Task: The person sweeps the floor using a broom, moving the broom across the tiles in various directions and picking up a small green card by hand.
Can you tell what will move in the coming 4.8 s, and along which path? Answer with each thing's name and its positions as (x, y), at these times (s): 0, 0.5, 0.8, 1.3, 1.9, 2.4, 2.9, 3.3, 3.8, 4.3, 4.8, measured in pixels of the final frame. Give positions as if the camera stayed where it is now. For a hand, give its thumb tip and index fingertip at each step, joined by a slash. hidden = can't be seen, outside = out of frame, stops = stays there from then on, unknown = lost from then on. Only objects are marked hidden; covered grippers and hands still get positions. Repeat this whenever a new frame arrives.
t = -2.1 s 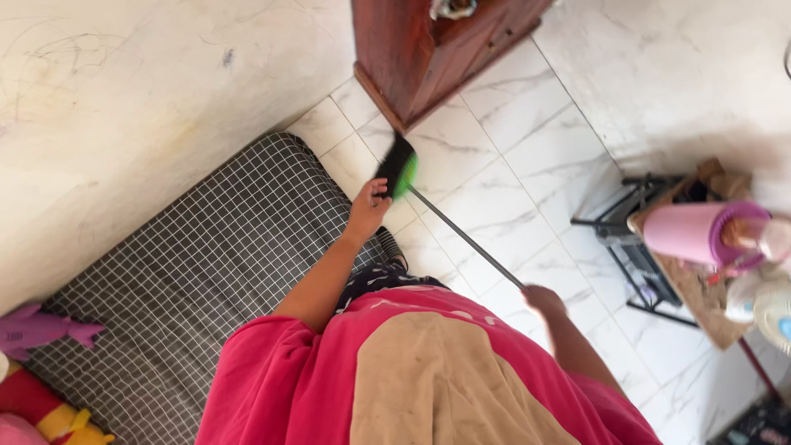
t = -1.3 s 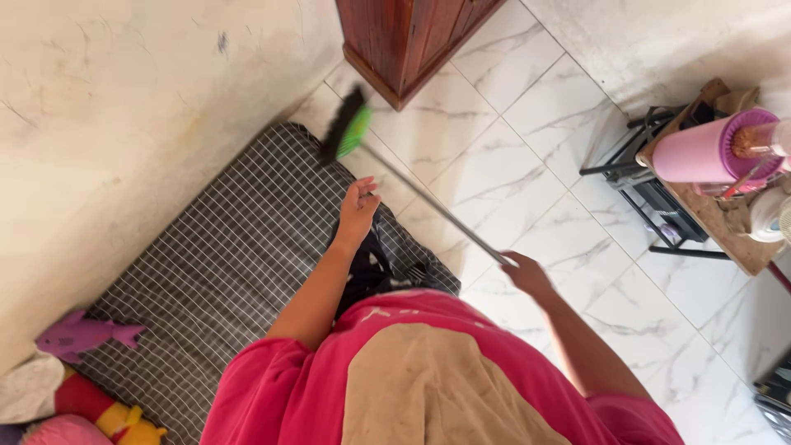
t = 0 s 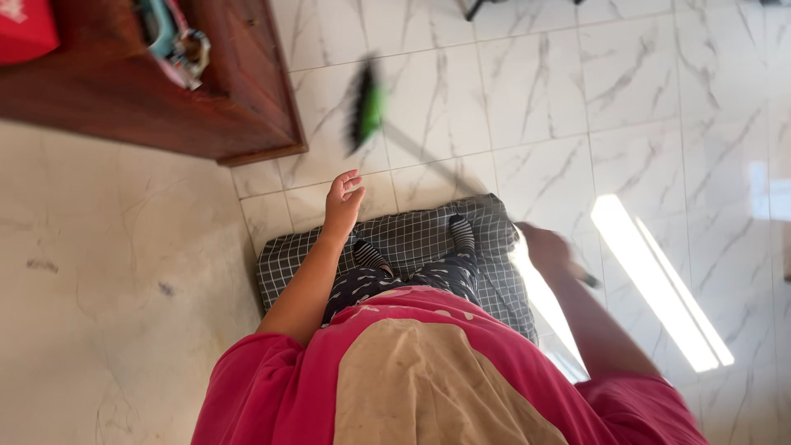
green broom with black bristles and gray handle: (447, 174) (439, 206) (528, 184) (382, 214) (542, 188) (379, 143) (494, 79) (387, 25) (499, 34) outside outside
left hand: (363, 189)/(356, 173) (343, 168)/(338, 155) (310, 168)/(304, 157) (330, 188)/(327, 175) (332, 176)/(330, 167) (335, 148)/(334, 139) (363, 67)/(361, 62) (378, 23)/(375, 17) outside outside outside
right hand: (530, 235)/(519, 225) (517, 254)/(507, 246) (576, 236)/(584, 245) (449, 238)/(451, 237) (591, 241)/(599, 254) (451, 173)/(449, 171) (563, 115)/(560, 116) (454, 53)/(441, 41) (565, 74)/(555, 78) (586, 35)/(582, 36) outside

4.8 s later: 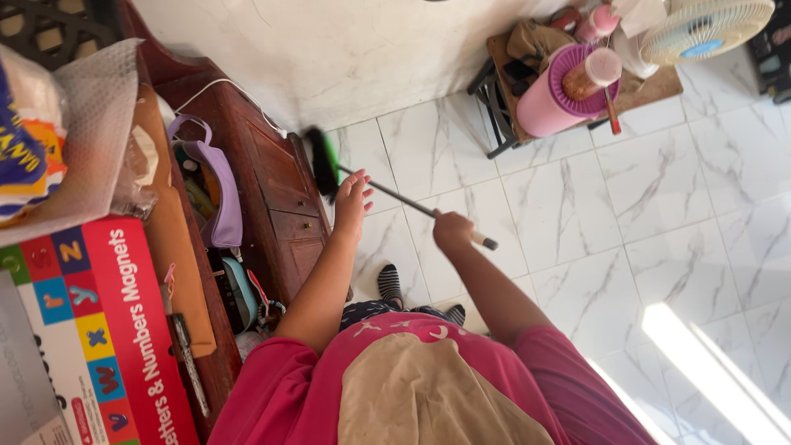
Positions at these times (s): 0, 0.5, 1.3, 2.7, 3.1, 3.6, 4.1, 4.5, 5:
green broom with black bristles and gray handle: (393, 194) (483, 184) (518, 253) (611, 303) (565, 322) (669, 282) (461, 239) (408, 178) (516, 244)
left hand: (362, 180)/(364, 171) (393, 181)/(396, 175) (426, 185)/(429, 180) (585, 232)/(582, 230) (599, 241)/(596, 237) (538, 222)/(540, 216) (424, 208)/(428, 200) (358, 202)/(365, 197) (388, 185)/(397, 182)
right hand: (439, 216)/(445, 223) (514, 244)/(515, 238) (563, 324)/(563, 321) (665, 414)/(658, 391) (640, 382)/(637, 380) (741, 359)/(744, 369) (549, 265)/(541, 255) (473, 209)/(466, 204) (569, 308)/(572, 300)

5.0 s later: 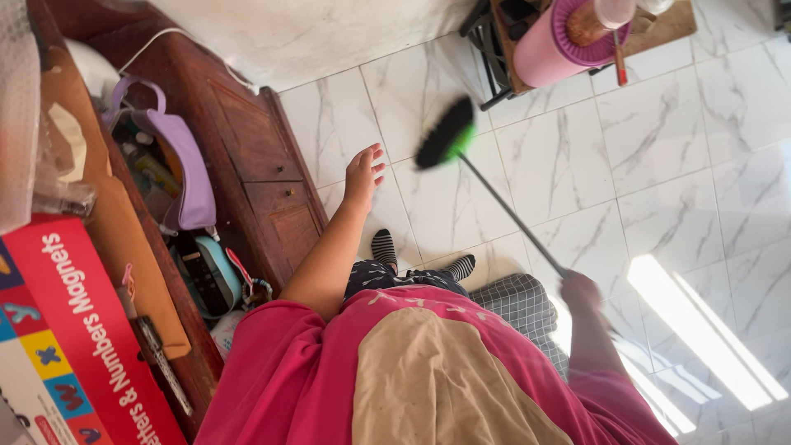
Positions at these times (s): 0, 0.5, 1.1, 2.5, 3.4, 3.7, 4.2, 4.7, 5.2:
green broom with black bristles and gray handle: (507, 209) (533, 224) (478, 201) (673, 295) (647, 252) (708, 226) (518, 335) (368, 322) (481, 264)
left hand: (370, 151)/(380, 146) (398, 159)/(408, 157) (415, 170)/(423, 168) (675, 197)/(672, 208) (748, 240)/(729, 253) (714, 253)/(693, 265) (636, 277)/(616, 284) (590, 302)/(568, 305) (633, 254)/(611, 262)
right hand: (557, 273)/(561, 265) (603, 314)/(607, 305) (545, 247)/(531, 234) (721, 367)/(712, 368) (620, 280)/(620, 280) (618, 241)/(614, 237) (442, 271)/(436, 287) (367, 281)/(362, 275) (443, 222)/(437, 223)

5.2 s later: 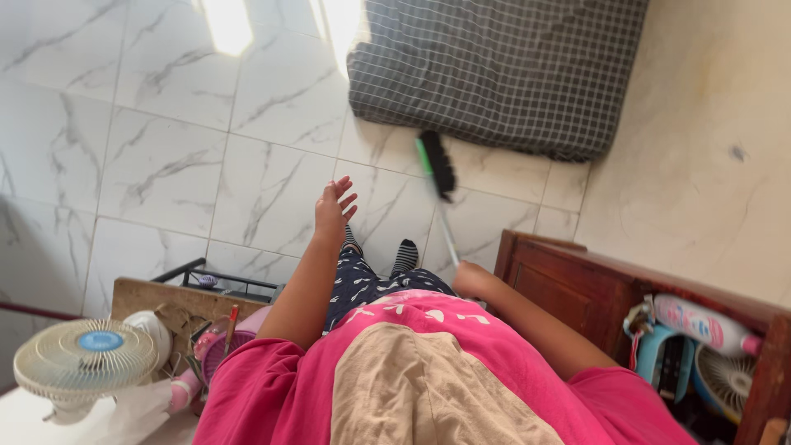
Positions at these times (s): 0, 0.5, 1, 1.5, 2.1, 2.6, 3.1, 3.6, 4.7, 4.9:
green broom with black bristles and gray handle: (445, 222) (304, 161) (353, 181) (251, 49) (308, 60) (255, 16) (248, 5) outside outside outside
left hand: (332, 184)/(348, 178) (300, 171)/(318, 168) (201, 140)/(222, 134) (196, 126)/(216, 121) (253, 44)/(272, 39) (209, 26)/(229, 21) (199, 31)/(221, 29) outside outside outside
right hand: (461, 287)/(463, 285) (376, 221)/(369, 202) (398, 238)/(403, 233) (320, 120)/(320, 115) (372, 103)/(366, 102) (336, 64)/(328, 61) (323, 53)/(321, 50) (414, 54)/(414, 46) (396, 32)/(393, 17) (410, 31)/(412, 28)

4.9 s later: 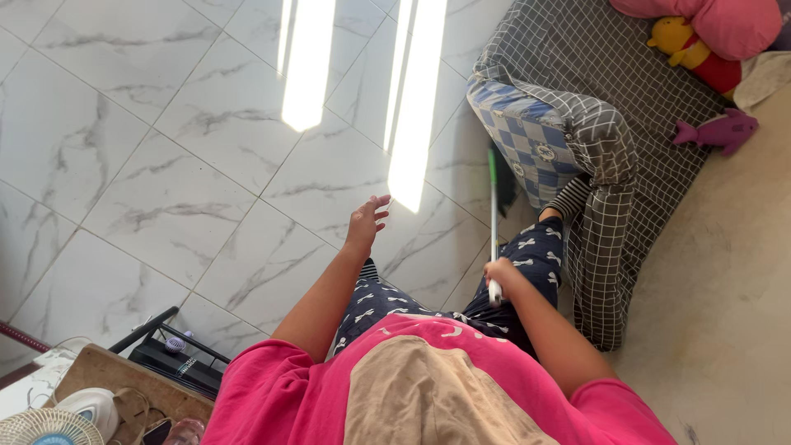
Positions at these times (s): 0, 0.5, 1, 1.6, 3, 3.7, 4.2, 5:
green broom with black bristles and gray handle: (494, 216) (451, 168) (395, 89) (331, 182) (505, 172) (513, 50) outside outside
left hand: (373, 198)/(389, 199) (348, 212)/(362, 211) (332, 174)/(347, 169) (306, 204)/(323, 197) (424, 164)/(437, 162) outside/(426, 1) outside outside
right hand: (487, 273)/(487, 264) (404, 204)/(406, 204) (439, 179)/(438, 159) (378, 241)/(370, 238) (534, 232)/(542, 235) (530, 129)/(530, 134) (485, 17)/(478, 21) outside

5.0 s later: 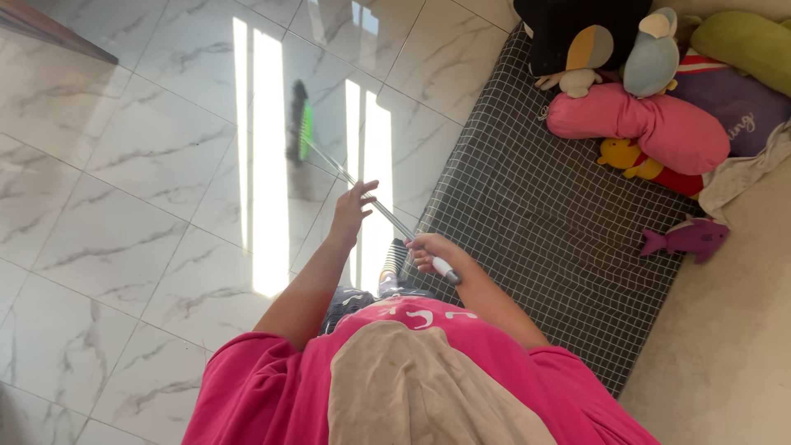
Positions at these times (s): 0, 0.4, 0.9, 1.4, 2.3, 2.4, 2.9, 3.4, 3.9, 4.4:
green broom with black bristles and gray handle: (351, 183) (455, 144) (377, 88) (488, 31) outside (544, 29) (439, 5) outside outside outside
left hand: (358, 184)/(375, 184) (361, 146)/(379, 148) (342, 59)/(360, 70) outside outside outside outside outside outside outside
right hand: (412, 247)/(414, 249) (495, 244)/(495, 242) (421, 150)/(422, 151) (502, 125)/(505, 126) (579, 75)/(579, 75) (579, 90)/(578, 92) (491, 41)/(498, 45) (574, 34)/(581, 40) (475, 1)/(476, 4) outside

